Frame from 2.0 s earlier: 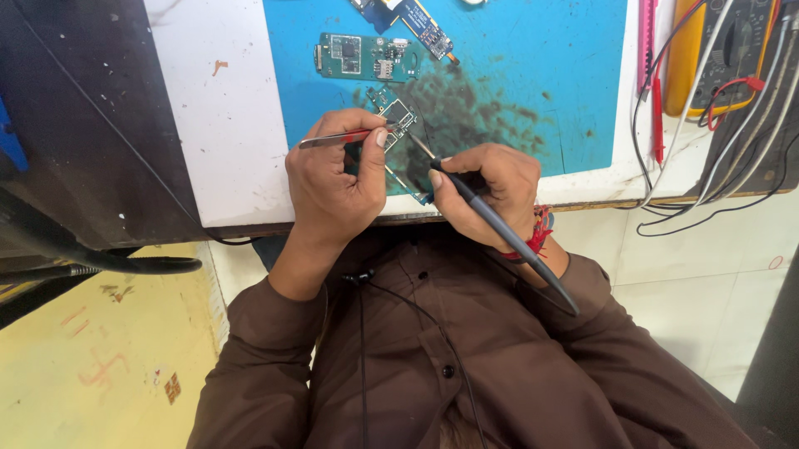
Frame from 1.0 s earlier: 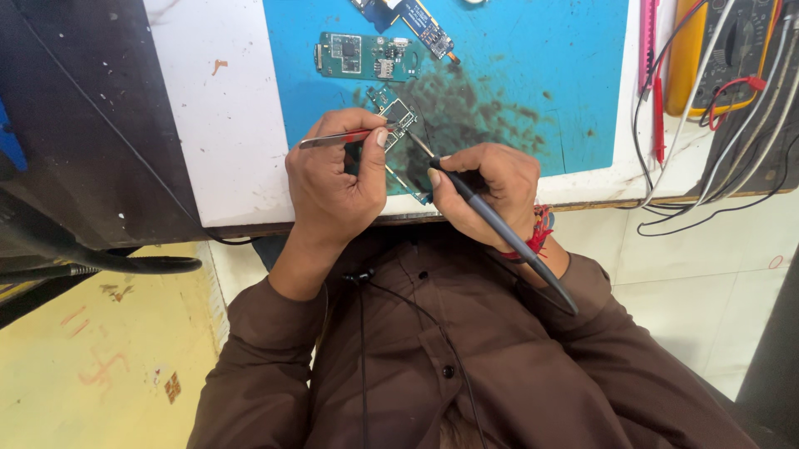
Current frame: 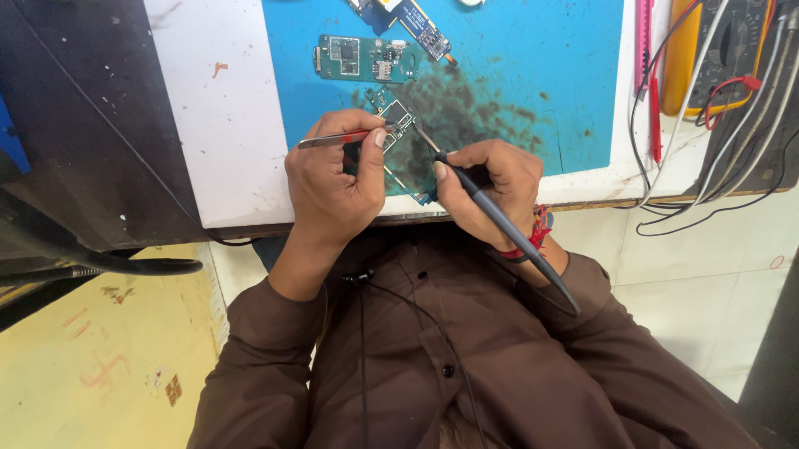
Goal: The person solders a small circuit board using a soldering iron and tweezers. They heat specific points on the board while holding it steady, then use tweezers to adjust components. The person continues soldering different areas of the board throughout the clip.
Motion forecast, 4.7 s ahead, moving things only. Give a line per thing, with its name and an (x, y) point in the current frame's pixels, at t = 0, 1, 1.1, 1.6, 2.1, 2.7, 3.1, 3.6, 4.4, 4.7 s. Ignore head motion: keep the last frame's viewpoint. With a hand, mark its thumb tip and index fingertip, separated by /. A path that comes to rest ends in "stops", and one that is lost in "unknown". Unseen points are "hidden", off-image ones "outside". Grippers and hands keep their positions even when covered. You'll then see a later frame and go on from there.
red metal tweezers: (347, 137) (346, 138) (347, 138) (347, 138) (347, 138) (348, 137) (344, 134) (286, 80) stops
left hand: (379, 129)/(376, 123) (380, 130)/(377, 124) (380, 129)/(377, 123) (379, 130)/(376, 124) (380, 129)/(377, 123) (381, 130)/(378, 124) (375, 131)/(373, 126) (314, 116)/(276, 100) (410, 220)/(390, 200) (403, 220)/(386, 204)
right hand: (441, 164)/(459, 161) (442, 163)/(459, 160) (443, 166)/(460, 163) (429, 177)/(446, 171) (428, 178)/(443, 170) (429, 177)/(445, 171) (439, 174)/(455, 171) (447, 168)/(462, 166) stops

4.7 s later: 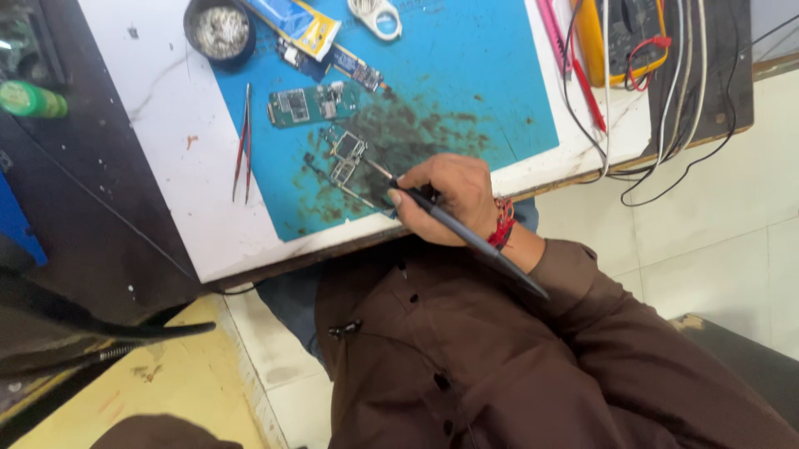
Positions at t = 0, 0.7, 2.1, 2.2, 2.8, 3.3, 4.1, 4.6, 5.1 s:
grey-handled soldering iron: (439, 215) (445, 215) (439, 208) (439, 208) (441, 209) (453, 205) (462, 204) (458, 203) (455, 204)
small circuit board with long thin arm: (346, 155) (346, 155) (347, 152) (347, 151) (347, 152) (344, 160) (353, 172) (353, 165) (355, 165)
left hand: (349, 242)/(329, 230) (328, 259)/(306, 252) (360, 193)/(346, 175) (361, 193)/(346, 175) (360, 194)/(347, 175) (354, 192)/(322, 159) (367, 191)/(327, 159) (364, 184)/(339, 156) (364, 184)/(341, 156)
right hand: (395, 192)/(408, 184) (397, 188)/(409, 179) (389, 188)/(399, 178) (390, 188)/(399, 179) (394, 187)/(403, 180) (407, 179)/(417, 170) (413, 176)/(424, 169) (408, 177)/(421, 170) (406, 177)/(421, 171)

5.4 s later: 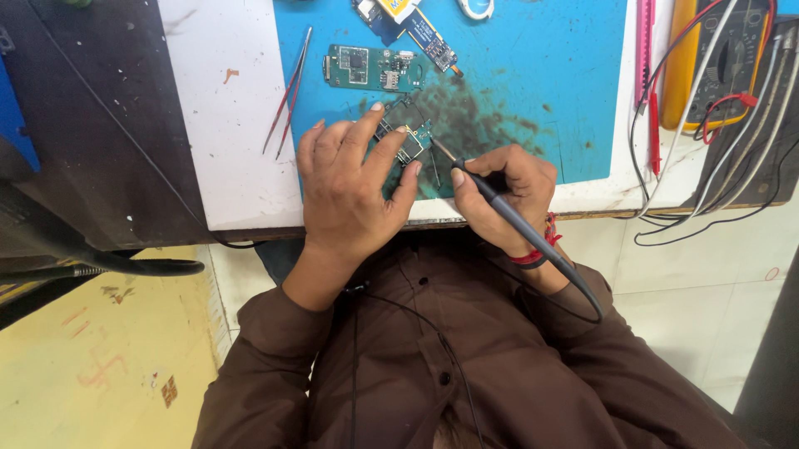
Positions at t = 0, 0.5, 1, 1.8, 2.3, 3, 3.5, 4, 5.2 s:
grey-handled soldering iron: (504, 208) (502, 204) (504, 205) (495, 205) (500, 209) (506, 214) (498, 210) (493, 213) (489, 214)
small circuit board with long thin arm: (408, 145) (407, 144) (407, 145) (406, 146) (403, 150) (402, 134) (412, 121) stops
right hand: (459, 170)/(474, 168) (458, 167)/(472, 163) (457, 165)/(471, 161) (447, 165)/(463, 156) (456, 168)/(470, 163) (462, 179)/(476, 177) (452, 177)/(465, 169) (448, 176)/(462, 171) (444, 177)/(457, 172)

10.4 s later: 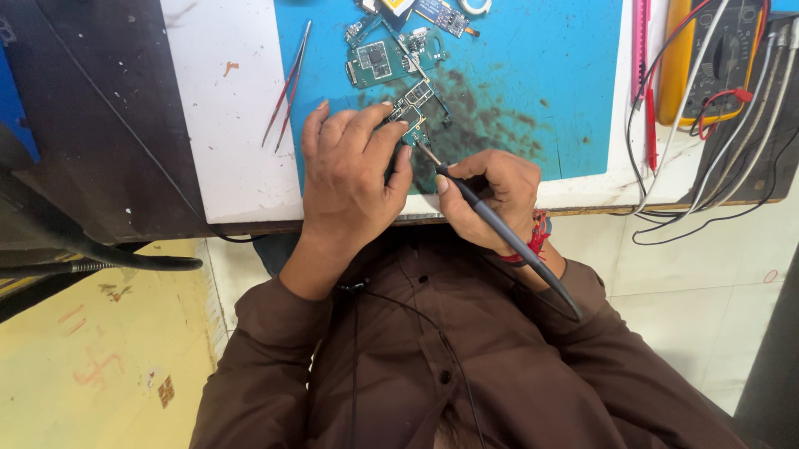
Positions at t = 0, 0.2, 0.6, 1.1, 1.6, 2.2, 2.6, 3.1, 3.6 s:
grey-handled soldering iron: (486, 212) (488, 212) (485, 210) (485, 212) (494, 207) (505, 205) (517, 204) (516, 203) (488, 206)
small circuit board with long thin arm: (411, 112) (411, 112) (412, 112) (411, 113) (409, 115) (426, 127) (430, 123) (440, 131) (437, 130)
left hand: (405, 152)/(402, 125) (406, 151)/(402, 125) (405, 152)/(402, 125) (405, 152)/(400, 126) (412, 160)/(408, 138) (435, 158)/(406, 98) (423, 157)/(425, 83) (438, 150)/(420, 98) (404, 169)/(392, 143)
right hand: (443, 176)/(459, 174) (444, 175)/(459, 172) (443, 172)/(459, 169) (440, 174)/(456, 169) (456, 166)/(471, 158) (466, 162)/(483, 153) (482, 162)/(500, 152) (481, 162)/(497, 153) (438, 167)/(450, 161)

